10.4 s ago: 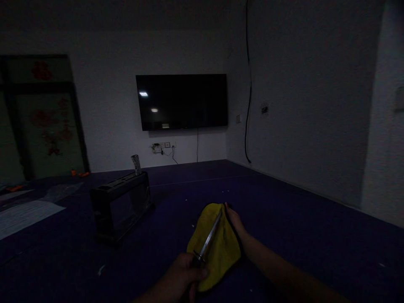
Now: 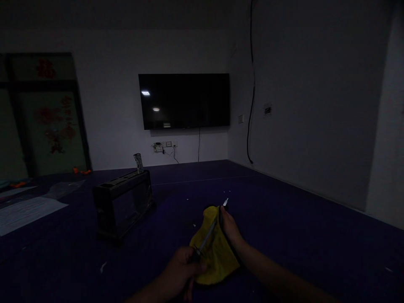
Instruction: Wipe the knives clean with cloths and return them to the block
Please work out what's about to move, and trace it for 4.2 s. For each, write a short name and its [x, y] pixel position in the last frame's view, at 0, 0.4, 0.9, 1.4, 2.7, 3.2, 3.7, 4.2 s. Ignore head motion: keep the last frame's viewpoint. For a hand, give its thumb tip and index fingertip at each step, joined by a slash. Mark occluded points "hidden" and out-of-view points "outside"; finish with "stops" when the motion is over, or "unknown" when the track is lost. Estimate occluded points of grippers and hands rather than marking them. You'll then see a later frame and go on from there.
black-handled honing steel: [206, 240] [203, 236] [205, 235] [204, 235] [205, 234] [203, 227] [205, 233] [203, 227]
yellow and dark gray cloth: hidden [210, 253] [215, 249] [213, 249] [213, 250] [203, 253] [211, 251] [201, 253]
left hand: [207, 267]/[204, 274] [206, 263]/[203, 267] [207, 263]/[206, 268] [206, 264]/[203, 270] [206, 264]/[204, 267] [202, 259]/[203, 263] [206, 264]/[204, 267] [203, 260]/[201, 266]

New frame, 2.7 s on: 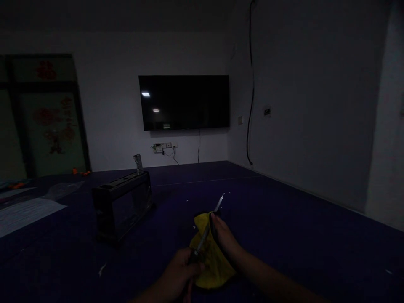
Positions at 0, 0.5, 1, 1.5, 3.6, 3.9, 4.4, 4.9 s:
black-handled honing steel: [205, 236] [203, 229] [204, 235] [203, 229] [189, 224] stops
yellow and dark gray cloth: [213, 252] [202, 255] [210, 253] [201, 255] stops
left hand: [205, 266]/[204, 270] [202, 262]/[202, 266] [206, 266]/[203, 270] [202, 263]/[201, 269] [192, 250]/[193, 250] [191, 248]/[191, 250] [196, 250]/[193, 257] [194, 251]/[193, 255]
right hand: [211, 213]/[204, 222] [197, 234]/[194, 245] [210, 214]/[203, 222] [196, 236]/[190, 244] [193, 245]/[191, 259] [195, 243]/[193, 255] [193, 245]/[193, 259] [197, 243]/[194, 256]

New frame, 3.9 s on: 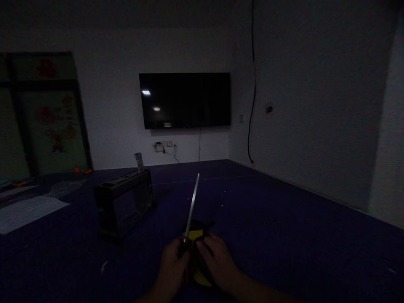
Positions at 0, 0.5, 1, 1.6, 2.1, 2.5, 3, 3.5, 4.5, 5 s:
black-handled honing steel: [189, 222] [193, 223] [192, 222] [194, 224] [198, 223] [200, 223] [199, 222] [195, 222] stops
left hand: [192, 246]/[192, 248] [197, 248]/[194, 255] [195, 249]/[194, 253] [196, 250]/[194, 256] [200, 252]/[196, 256] [197, 249]/[194, 256] [196, 245]/[188, 254] [193, 241]/[194, 246] [192, 241]/[192, 253] [190, 239]/[190, 251]

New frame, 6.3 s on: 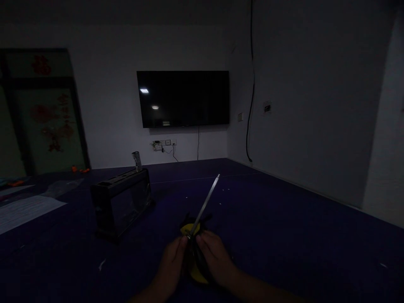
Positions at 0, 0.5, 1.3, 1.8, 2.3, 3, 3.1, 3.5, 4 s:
black-handled honing steel: [197, 221] [189, 217] [196, 220] [188, 218] [193, 219] [191, 218] [193, 219] [199, 221] [190, 219]
left hand: [188, 238]/[192, 253] [181, 232]/[186, 256] [185, 234]/[190, 257] [181, 232]/[184, 248] [187, 235]/[187, 248] [186, 234]/[187, 246] [186, 235]/[188, 248] [190, 238]/[189, 252] [185, 233]/[187, 246]

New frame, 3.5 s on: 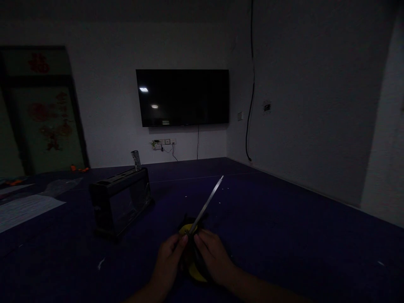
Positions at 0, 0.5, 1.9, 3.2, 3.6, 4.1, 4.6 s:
black-handled honing steel: [198, 220] [189, 218] [189, 218] hidden [64, 158] [98, 145] [127, 142]
left hand: [188, 237]/[188, 250] [184, 232]/[186, 245] [186, 235]/[179, 237] unknown
right hand: [195, 236]/[190, 249] [194, 236]/[193, 251] [194, 237]/[192, 252] [191, 242]/[194, 257] [193, 241]/[195, 256] [194, 240]/[195, 254] [194, 238]/[195, 251]

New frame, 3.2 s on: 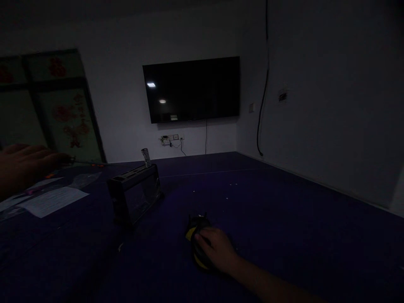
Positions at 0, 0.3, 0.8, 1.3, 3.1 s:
black-handled honing steel: hidden [85, 159] [111, 147] [136, 143] [128, 160]
right hand: [196, 235]/[198, 248] [197, 234]/[199, 247] [198, 233]/[199, 245] [198, 232]/[199, 242] [191, 229]/[191, 239]

